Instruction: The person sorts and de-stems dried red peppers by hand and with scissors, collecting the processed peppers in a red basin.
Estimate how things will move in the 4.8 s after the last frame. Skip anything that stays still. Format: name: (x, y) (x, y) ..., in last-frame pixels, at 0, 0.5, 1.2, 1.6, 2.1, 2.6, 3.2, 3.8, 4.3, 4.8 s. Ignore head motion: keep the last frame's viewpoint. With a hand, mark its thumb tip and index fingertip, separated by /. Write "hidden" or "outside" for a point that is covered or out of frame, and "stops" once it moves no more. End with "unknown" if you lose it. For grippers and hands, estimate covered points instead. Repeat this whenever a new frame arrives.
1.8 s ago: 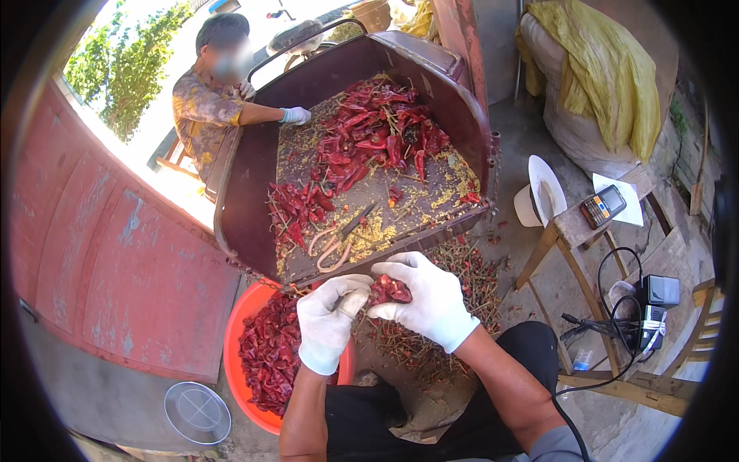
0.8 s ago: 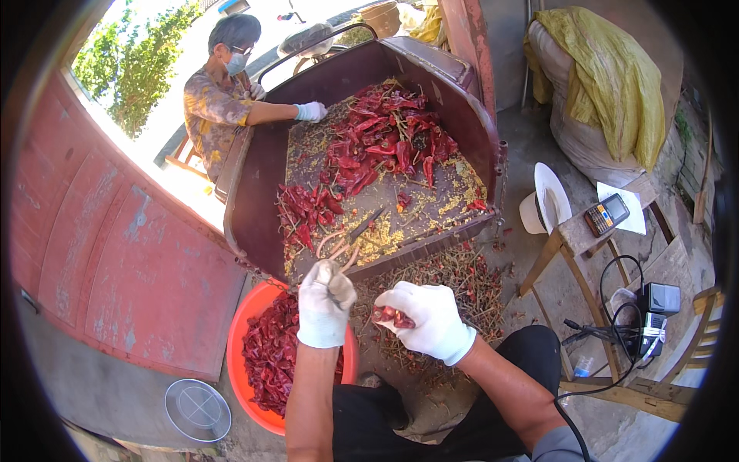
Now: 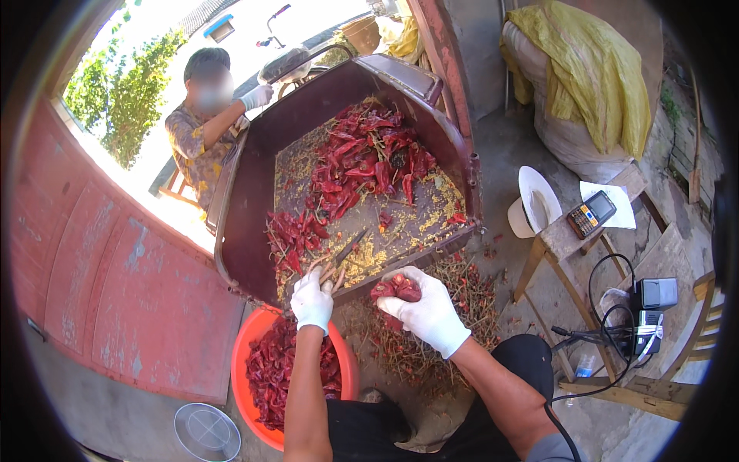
scissors with tan handles: (338, 260) (329, 273) (350, 339) (374, 329) (372, 339) (370, 341) (335, 331) (326, 262) hidden hidden
bunch of dried red peppers: (396, 291) (403, 280) (411, 272) (413, 279) (406, 293) (408, 293) (409, 299) (387, 305) (389, 304) (405, 279)
left hand: (327, 283)/(319, 268) (333, 297)/(320, 280) (369, 333)/(360, 324) (380, 342)/(371, 319) (380, 355)/(373, 331) (376, 355)/(371, 337) (362, 336)/(361, 326) (320, 269)/(320, 260) (355, 210)/(344, 205) (363, 247)/(357, 244)
right hand: (381, 301)/(388, 286) (387, 289)/(396, 274) (407, 278)/(406, 260) (417, 284)/(407, 267) (411, 295)/(401, 286) (395, 313)/(392, 300) (398, 291)/(400, 285) (368, 314)/(368, 307) (370, 312)/(371, 304) (388, 279)/(394, 262)

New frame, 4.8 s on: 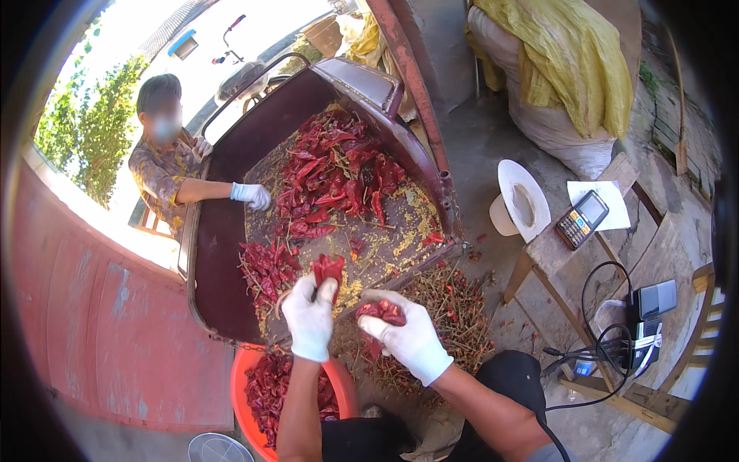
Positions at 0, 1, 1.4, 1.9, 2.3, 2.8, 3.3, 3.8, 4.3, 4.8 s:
bunch of dried red peppers: (380, 315) (365, 340) (361, 357) (362, 360) (364, 336) (363, 338) (340, 342) (298, 360) (350, 371) (267, 405)
left hand: (333, 283)/(327, 279) (342, 356)/(329, 339) (328, 345)/(335, 349) (252, 339)/(256, 325) (341, 359)/(334, 343) (376, 373)/(339, 340) (351, 347)/(322, 327) (298, 362)/(300, 349) (362, 377)/(343, 350) (277, 409)/(259, 398)
right hand: (362, 320)/(366, 297) (354, 349)/(357, 331) (349, 366)/(347, 355) (343, 370)/(341, 357) (344, 348)/(350, 321) (353, 330)/(353, 318) (345, 335)/(325, 330) (351, 352)/(341, 322) (354, 341)/(336, 319) (331, 364)/(323, 341)

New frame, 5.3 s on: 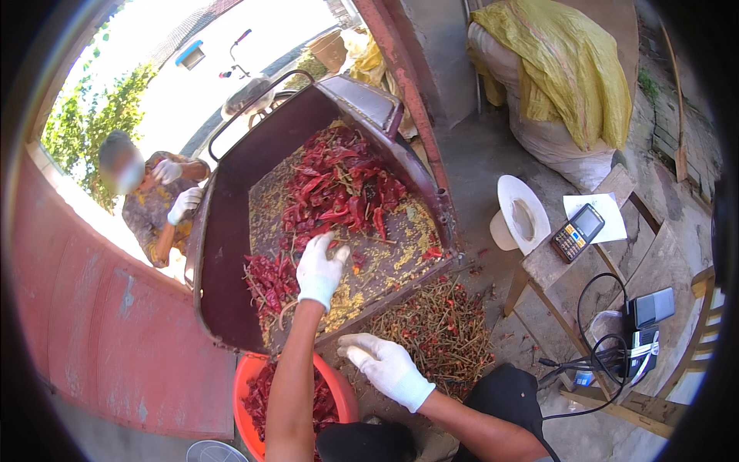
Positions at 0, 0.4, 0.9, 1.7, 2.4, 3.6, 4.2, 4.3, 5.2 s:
bunch of dried red peppers: hidden (353, 217) (321, 266) (361, 351) (359, 360) (367, 349) (380, 353) (376, 353) (396, 342)
left hand: (344, 250)/(329, 234) (363, 228)/(346, 212) (329, 272)/(314, 256) (362, 361)/(348, 350) (347, 361)/(347, 360) (341, 361)/(335, 352) (327, 347)/(332, 348) (327, 344)/(327, 340) (327, 288)/(322, 281)
right hand: (350, 350)/(343, 339) (355, 344)/(351, 337) (353, 343)/(347, 333) (370, 358)/(354, 340) (358, 370)/(363, 358) (347, 357)/(351, 347) (361, 344)/(357, 341) (357, 348)/(353, 343) (369, 327)/(366, 324)

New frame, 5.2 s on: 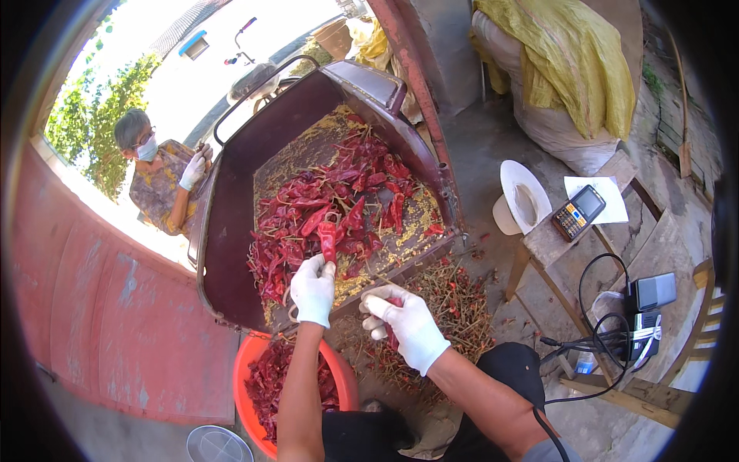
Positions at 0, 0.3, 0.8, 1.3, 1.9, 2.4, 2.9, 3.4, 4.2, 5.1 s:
bunch of dried red peppers: (394, 318) (371, 303) (365, 340) (362, 361) (344, 367) (352, 353) (356, 347) (359, 336) (320, 359) (352, 326)
left hand: (326, 266)/(321, 259) (347, 330)/(344, 318) (341, 350)/(335, 334) (327, 339)/(335, 345) (268, 328)/(282, 326) (326, 337)/(330, 318) (343, 284)/(338, 271) (341, 247)/(335, 245) (313, 364)/(310, 350) (338, 331)/(330, 308)
right hand: (366, 301)/(363, 299) (352, 308)/(360, 300) (353, 341)/(354, 326) (348, 359)/(346, 357) (336, 362)/(332, 351) (345, 350)/(337, 336) (349, 345)/(334, 340) (346, 334)/(342, 331) (309, 379)/(301, 340) (349, 324)/(342, 305)

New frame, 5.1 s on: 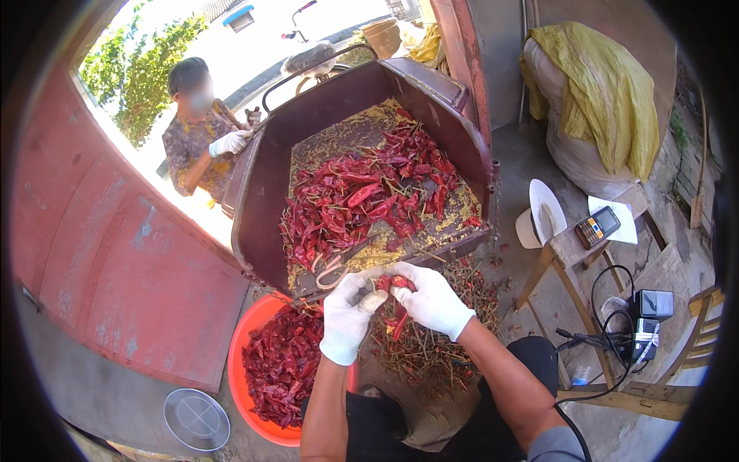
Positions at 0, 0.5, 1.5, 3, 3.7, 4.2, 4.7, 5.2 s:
bunch of dried red peppers: (395, 291) (399, 309) (427, 270) (405, 292) (389, 314) (407, 289) (405, 303) (415, 292)
left hand: (383, 292)/(377, 271) (376, 290)/(379, 286) (367, 305)/(367, 299) (374, 236)/(374, 230) (398, 251)/(391, 243) (394, 278)/(394, 276) (414, 255)/(412, 232) (386, 243)/(383, 232)
right hand: (393, 289)/(387, 272) (377, 306)/(379, 303) (413, 266)/(414, 260) (387, 290)/(388, 286) (375, 318)/(378, 312) (400, 279)/(402, 270) (393, 307)/(385, 295) (402, 288)/(403, 285)

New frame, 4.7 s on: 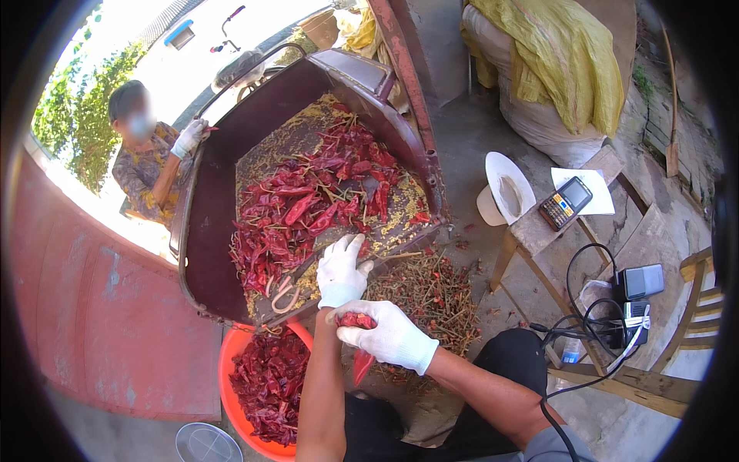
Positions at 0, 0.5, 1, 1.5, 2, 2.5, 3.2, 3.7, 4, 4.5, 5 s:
bunch of dried red peppers: (357, 323) (367, 309) (361, 297) (357, 313) (355, 309) (335, 357) (351, 309) (357, 301) (362, 300) (365, 304) (350, 318)
left hand: (367, 261)/(360, 238) (336, 255)/(330, 243) (340, 296)/(338, 281) (341, 309)/(335, 302) (313, 290)/(330, 288) (358, 260)/(358, 250) (326, 249)/(324, 243) (332, 295)/(333, 286) (338, 307)/(330, 296) (337, 306)/(336, 304) (316, 277)/(320, 278)
right hand: (343, 330)/(335, 317) (351, 308)/(354, 303) (345, 312)/(357, 271) (349, 322)/(351, 301) (338, 320)/(346, 308) (329, 366)/(315, 345) (341, 317)/(340, 299) (345, 306)/(345, 284) (354, 305)/(350, 287) (353, 307)/(349, 296) (330, 326)/(329, 318)

